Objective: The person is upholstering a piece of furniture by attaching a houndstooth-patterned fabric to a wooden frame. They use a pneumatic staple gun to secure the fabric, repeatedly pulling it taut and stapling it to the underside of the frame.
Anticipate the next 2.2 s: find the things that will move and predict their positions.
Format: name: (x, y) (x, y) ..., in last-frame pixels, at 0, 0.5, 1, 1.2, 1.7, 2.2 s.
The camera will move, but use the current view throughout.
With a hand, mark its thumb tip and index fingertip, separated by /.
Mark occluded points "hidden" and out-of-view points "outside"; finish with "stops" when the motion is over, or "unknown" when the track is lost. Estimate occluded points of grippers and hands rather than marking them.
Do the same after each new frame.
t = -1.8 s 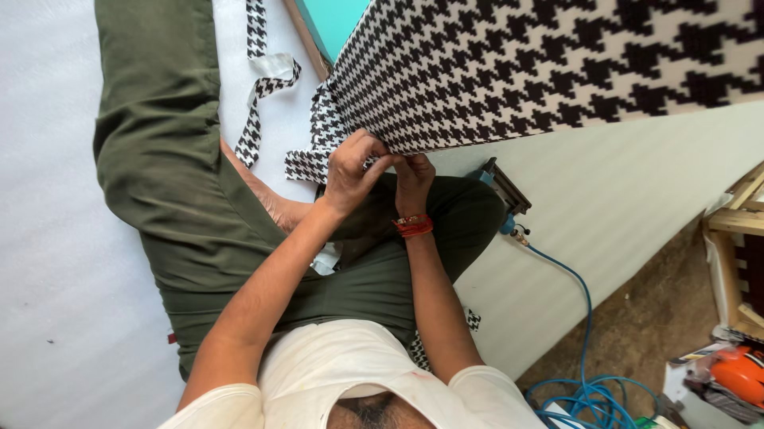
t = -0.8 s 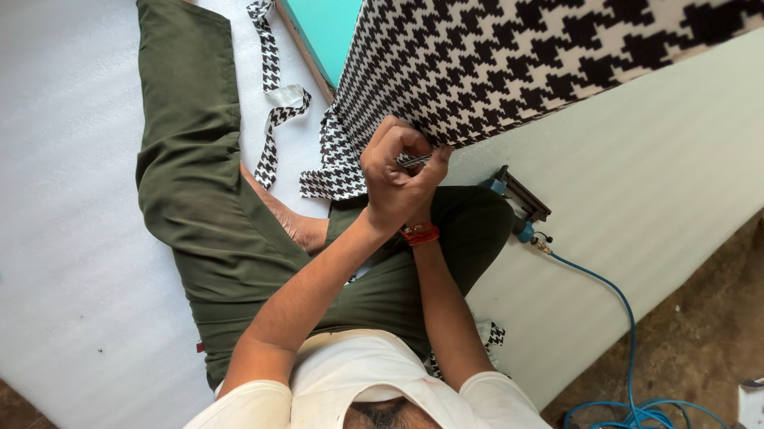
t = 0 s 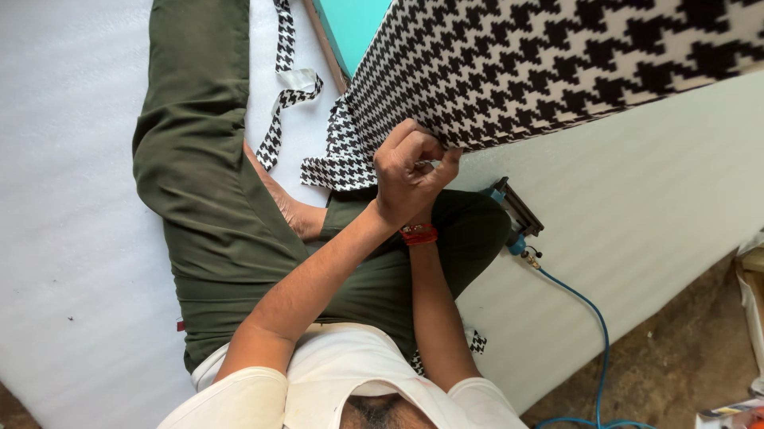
houndstooth upholstery fabric: (501, 74) (493, 90) (487, 93) (491, 94) (487, 99) (483, 100)
left hand: (459, 146)/(434, 158) (432, 156)/(413, 149) (437, 194)/(413, 154) (438, 184)/(415, 154) (402, 163)/(406, 154) (399, 166)/(412, 160)
right hand: (429, 159)/(411, 152) (410, 171)/(405, 167) (445, 159)/(454, 151) (449, 159)/(456, 155) (444, 161)/(457, 152) (445, 170)/(457, 157)

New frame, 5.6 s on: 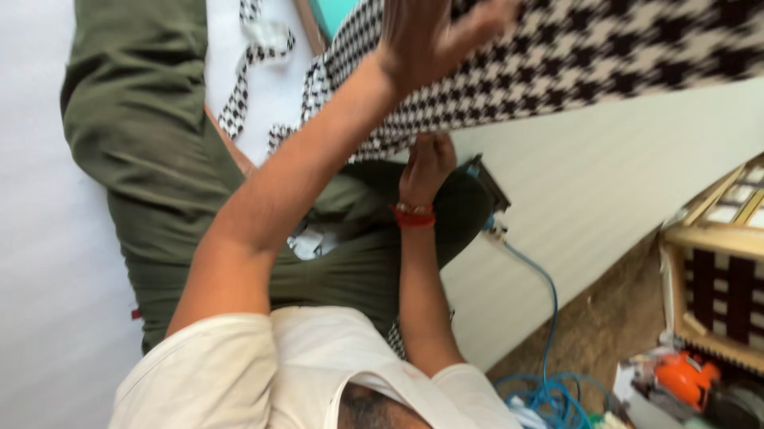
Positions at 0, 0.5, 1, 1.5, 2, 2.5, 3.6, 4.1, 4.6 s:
houndstooth upholstery fabric: (501, 69) (519, 36) (522, 36) (514, 44) (475, 75) (466, 80) (452, 86) (303, 149) (416, 82)
left hand: (492, 46)/outside (453, 122)/(439, 32) (464, 123)/(448, 106) (468, 123)/(446, 115) (409, 133)/(406, 124) (410, 136)/(398, 124) (395, 138)/(400, 132) (389, 125)/(401, 123) (390, 131)/(392, 116)
right hand: (428, 131)/(424, 151) (426, 127)/(421, 132) (431, 130)/(425, 141) (428, 130)/(424, 117) (432, 131)/(430, 133) (432, 133)/(431, 134) (412, 160)/(422, 158) (420, 135)/(414, 129) (415, 119)/(411, 123)

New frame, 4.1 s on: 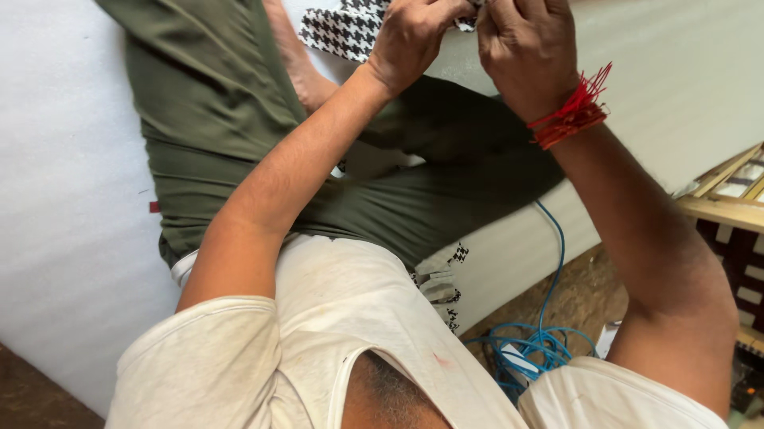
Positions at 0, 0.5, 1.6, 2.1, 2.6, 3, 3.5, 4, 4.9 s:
houndstooth upholstery fabric: (352, 29) outside outside outside outside outside outside outside outside
left hand: (451, 13)/(467, 10) (458, 13)/outside (471, 17)/(480, 6) (465, 18)/(480, 5) (463, 18)/(479, 5) (461, 26)/(475, 11) (459, 34)/(464, 26) outside (483, 5)/outside
right hand: (496, 16)/(490, 6) outside/(486, 2) (490, 21)/(509, 14) (493, 18)/(483, 25) (489, 19)/(483, 32) (485, 20)/(477, 28) (481, 18)/(469, 29) (468, 26)/(474, 33) (459, 14)/(463, 11)

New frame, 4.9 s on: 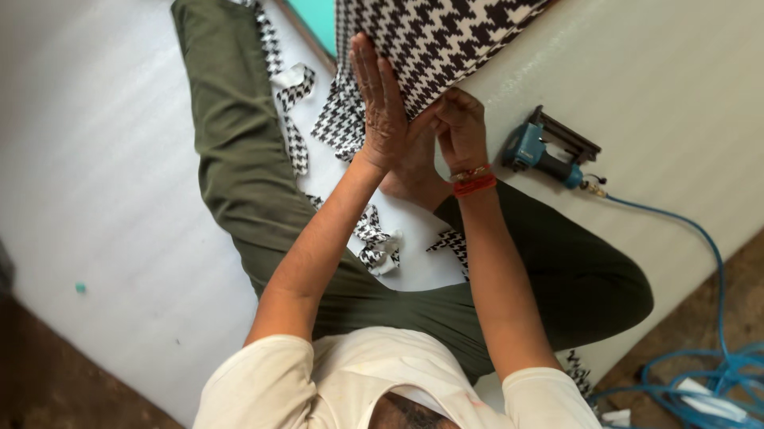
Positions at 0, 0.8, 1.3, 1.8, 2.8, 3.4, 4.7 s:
houndstooth upholstery fabric: (430, 45) (424, 42) (430, 44) (437, 46) (428, 26) (441, 22) outside
blue pneumatic staple gun: (547, 149) (544, 144) (536, 121) (483, 140) (503, 143) (518, 161) (518, 161)
left hand: (444, 100)/(381, 61) (444, 89)/(389, 70) (448, 88)/(393, 72) (438, 84)/(392, 69) (446, 86)/(392, 68) (448, 89)/(393, 64) outside
right hand: (438, 103)/(440, 99) (529, 185)/(551, 128) (514, 154)/(527, 141) (472, 145)/(468, 124) (503, 149)/(496, 122) (446, 84)/(460, 77) (459, 72)/(460, 68)

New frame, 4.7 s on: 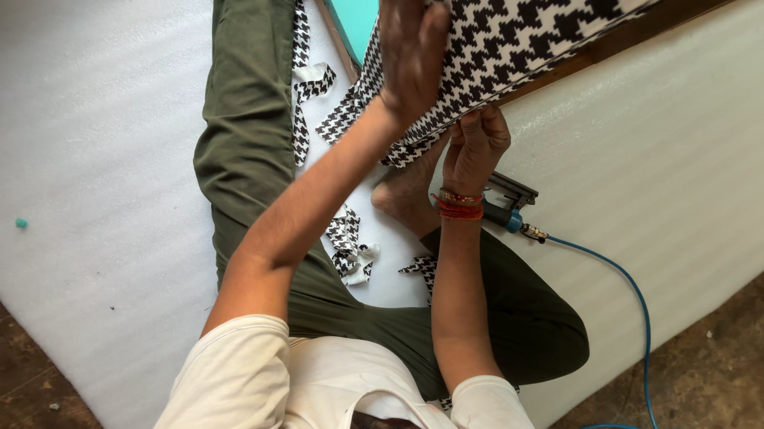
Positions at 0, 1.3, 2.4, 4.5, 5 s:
houndstooth upholstery fabric: (489, 48) (464, 65) (462, 65) (476, 33) (489, 30)
blue pneumatic staple gun: (504, 203) (485, 193) (498, 176) (499, 206) (499, 206)
left hand: (440, 23)/outside (474, 108)/(416, 69) (464, 104)/(414, 68) unknown
right hand: (471, 111)/(472, 108) (481, 216)/(488, 171) (488, 172)/(490, 151) (486, 100)/(485, 101) (486, 99)/(483, 91)

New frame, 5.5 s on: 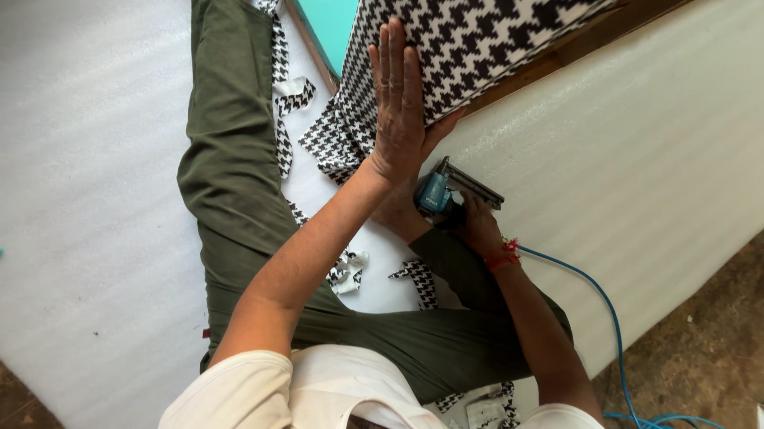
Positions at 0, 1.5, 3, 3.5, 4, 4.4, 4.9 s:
houndstooth upholstery fabric: (466, 48) (461, 53) (415, 116) (406, 164) (420, 145) (458, 113) (464, 89)
blue pneumatic staple gun: (454, 194) (495, 169) (493, 214) stops
left hand: (469, 104)/(408, 57) (462, 105)/(409, 56) (377, 171)/(364, 134) unknown
right hand: (446, 220)/(458, 184) (487, 162)/(490, 144) (489, 223)/(492, 202) (373, 167)/(387, 158) (393, 165)/(398, 166) (399, 162)/(405, 160) (408, 163)/(413, 173)

